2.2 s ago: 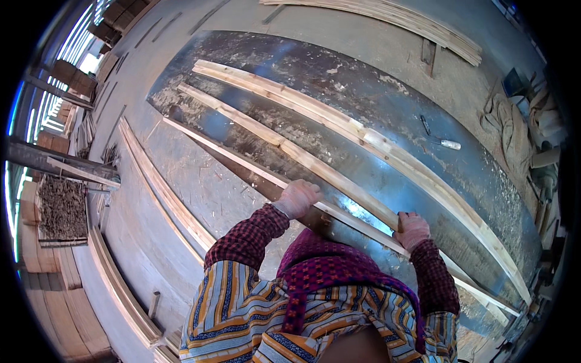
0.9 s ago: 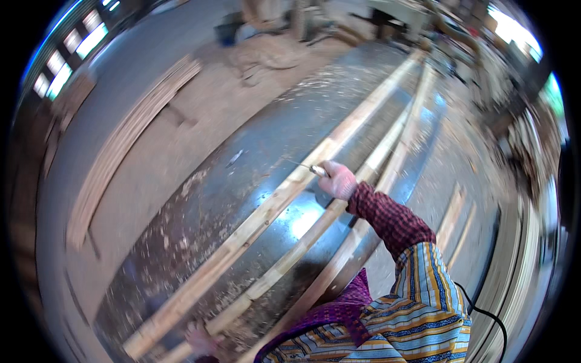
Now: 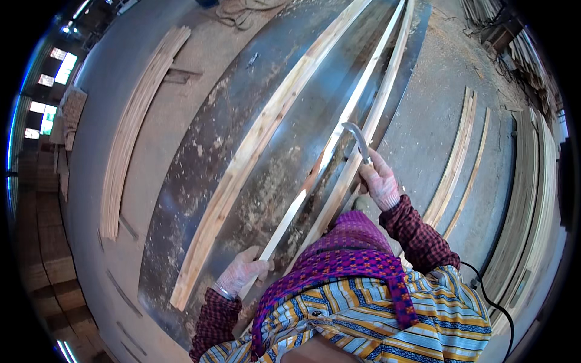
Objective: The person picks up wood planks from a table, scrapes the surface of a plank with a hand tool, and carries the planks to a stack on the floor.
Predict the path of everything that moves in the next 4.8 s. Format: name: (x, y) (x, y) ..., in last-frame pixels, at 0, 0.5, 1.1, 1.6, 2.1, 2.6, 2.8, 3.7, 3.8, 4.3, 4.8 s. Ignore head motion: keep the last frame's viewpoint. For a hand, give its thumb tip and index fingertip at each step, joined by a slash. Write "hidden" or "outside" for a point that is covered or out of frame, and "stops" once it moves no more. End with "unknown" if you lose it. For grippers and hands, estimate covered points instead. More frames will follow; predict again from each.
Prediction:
curved scraping knife with wooden handle: (362, 148) (325, 208) (355, 210) (360, 210) (417, 133) (404, 125) (376, 157) (451, 80) (449, 103) (349, 84) (278, 51)
long pale plank with reddish bark patch: (309, 184) (324, 188) (334, 195) (329, 195) (331, 195) (333, 193) (331, 189) (330, 182) (316, 177) (335, 137) (353, 101)
left hand: (268, 265)/(270, 257) (289, 281)/(275, 255) (296, 288)/(282, 274) (298, 279)/(289, 261) (299, 283)/(293, 266) (303, 281)/(299, 266) (300, 281)/(297, 265) (294, 275)/(285, 257) (289, 259)/(275, 243) (310, 218)/(287, 203) (320, 209)/(300, 203)
right hand: (360, 164)/(357, 149) (330, 231)/(325, 209) (352, 227)/(347, 216) (360, 230)/(357, 207) (415, 160)/(409, 140) (417, 145)/(408, 130) (399, 168)/(385, 153) (453, 104)/(454, 87) (450, 118)/(455, 98) (359, 96)/(355, 79) (314, 106)/(313, 102)

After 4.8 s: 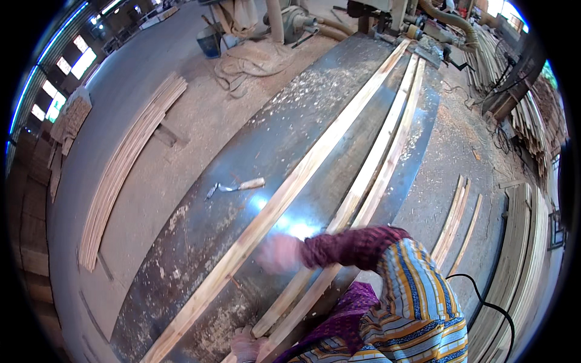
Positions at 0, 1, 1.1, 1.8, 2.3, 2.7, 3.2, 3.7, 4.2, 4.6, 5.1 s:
bundle of long pale wood planks: (336, 265) (308, 261) (308, 260) (291, 283) (287, 274) (289, 281) (295, 274) (309, 269) (318, 251) (316, 244) (311, 263)
long pale wood plank: hidden hidden hidden (221, 297) (236, 291) (238, 300) (277, 274) (299, 275) (317, 246) (315, 245) hidden
long pale wood plank: hidden hidden hidden hidden hidden hidden hidden (253, 244) (288, 212) (297, 238) (301, 259)
left hand: (267, 340)/(251, 330) (270, 334)/(256, 326) (270, 333)/(256, 325) (273, 322)/(256, 317) (277, 319)/(263, 313) (290, 308)/(273, 302) (291, 305)/(275, 298) (291, 307)/(270, 291) (291, 307)/(267, 295) (291, 304)/(268, 293) (288, 310)/(260, 295)
right hand: (269, 265)/(270, 258) (319, 261)/(309, 251) (324, 259)/(315, 249) (266, 253)/(254, 247) (340, 200)/(322, 192) (293, 256)/(285, 250) (369, 170)/(364, 164) (372, 162)/(372, 163) (285, 224)/(277, 220) (308, 229)/(307, 226) (327, 186)/(327, 180)

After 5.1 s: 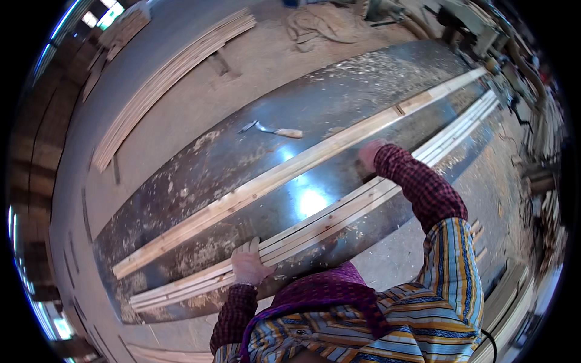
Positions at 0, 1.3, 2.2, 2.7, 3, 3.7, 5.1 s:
bundle of long pale wood planks: (313, 231) (333, 226) (267, 257) (308, 237) (342, 205) (273, 232) (277, 263)
long pale wood plank: hidden (321, 181) (249, 231) hidden hidden hidden hidden
long pale wood plank: hidden hidden hidden hidden (324, 156) (324, 156) (250, 186)
left hand: (275, 264)/(256, 238) (284, 265)/(267, 235) (290, 263)/(269, 230) (283, 272)/(265, 234) (256, 269)/(241, 233) (281, 252)/(266, 213) (258, 268)/(260, 258)
right hand: (362, 165)/(365, 160) (319, 206)/(326, 196) (347, 187)/(342, 180) (354, 237)/(331, 203) (330, 238)/(303, 209) (357, 220)/(327, 186) (321, 127)/(322, 125)

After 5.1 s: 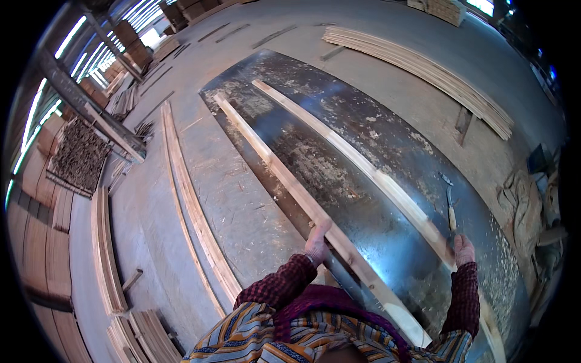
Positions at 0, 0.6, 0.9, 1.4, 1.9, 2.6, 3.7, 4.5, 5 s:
bundle of long pale wood planks: (334, 238) (322, 243) (312, 254) (227, 230) (174, 223) (119, 237) (89, 246) (102, 238) (112, 244)
long pale wood plank: (395, 192) (352, 213) (359, 222) stops
left hand: (326, 222)/(331, 221) (306, 239)/(319, 232) (290, 241)/(305, 235) (201, 227)/(218, 223) (152, 220)/(164, 218) (108, 245)/(116, 245) (79, 257)/(85, 262) (101, 250)/(106, 251) (111, 258)/(117, 259)
right hand: (457, 236)/(456, 236) (398, 296)/(399, 299) (391, 310)/(392, 319) (296, 270)/(307, 275) (225, 222)/(233, 223) (132, 208)/(137, 209) (94, 216)/(98, 214) (98, 218)/(99, 214) (108, 226)/(110, 224)

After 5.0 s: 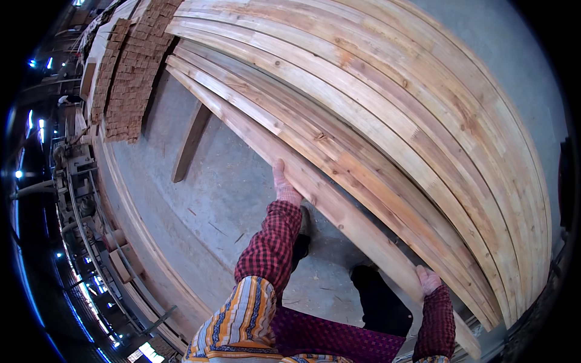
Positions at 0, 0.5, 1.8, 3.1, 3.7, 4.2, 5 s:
bundle of long pale wood planks: (336, 209) (340, 193) hidden hidden hidden hidden hidden
long pale wood plank: (90, 251) (90, 251) (90, 251) (90, 251) (90, 251) (89, 238) (92, 247)
left hand: (280, 158)/(294, 154) (293, 152)/(304, 147) (177, 268)/(178, 264) (91, 232)/(94, 231) (91, 249)/(94, 250) (97, 256)/(99, 258) (93, 247)/(94, 249)
right hand: (419, 269)/(417, 271) (389, 305)/(400, 287) (188, 177)/(196, 166) (104, 196)/(106, 192) (87, 226)/(89, 225) (85, 236)/(87, 235) (86, 242)/(87, 241)

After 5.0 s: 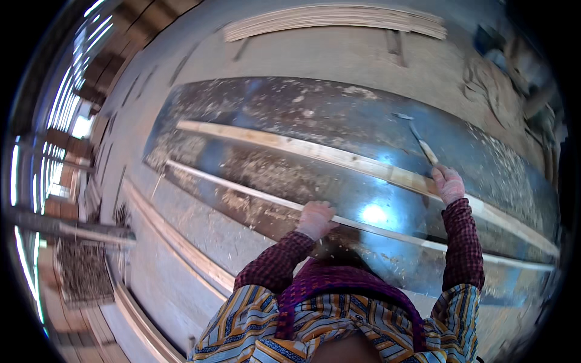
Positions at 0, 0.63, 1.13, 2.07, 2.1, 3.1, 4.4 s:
curved scraping knife with wooden handle: (423, 145) (423, 145) (423, 145) (423, 145) (423, 145) (411, 189) (306, 266)
long pale wood plank: (343, 221) (343, 228) (344, 232) (352, 236) (353, 236) (374, 245) hidden
long pale wood plank: (354, 162) (339, 188) (344, 216) (354, 230) (355, 229) (377, 239) hidden
long yellowish plank with brown bark streak: hidden hidden (337, 190) (336, 194) (337, 191) (355, 209) (314, 223)
left hand: (336, 225)/(330, 216) (337, 232)/(331, 223) (335, 237)/(333, 226) (338, 238)/(338, 220) (339, 238)/(338, 219) (244, 184)/(246, 167) (220, 233)/(231, 212)
right hand: (433, 172)/(435, 169) (396, 217)/(400, 194) (404, 242)/(413, 232) (403, 222)/(410, 207) (404, 220)/(411, 206) (404, 193)/(410, 192) (298, 263)/(315, 260)

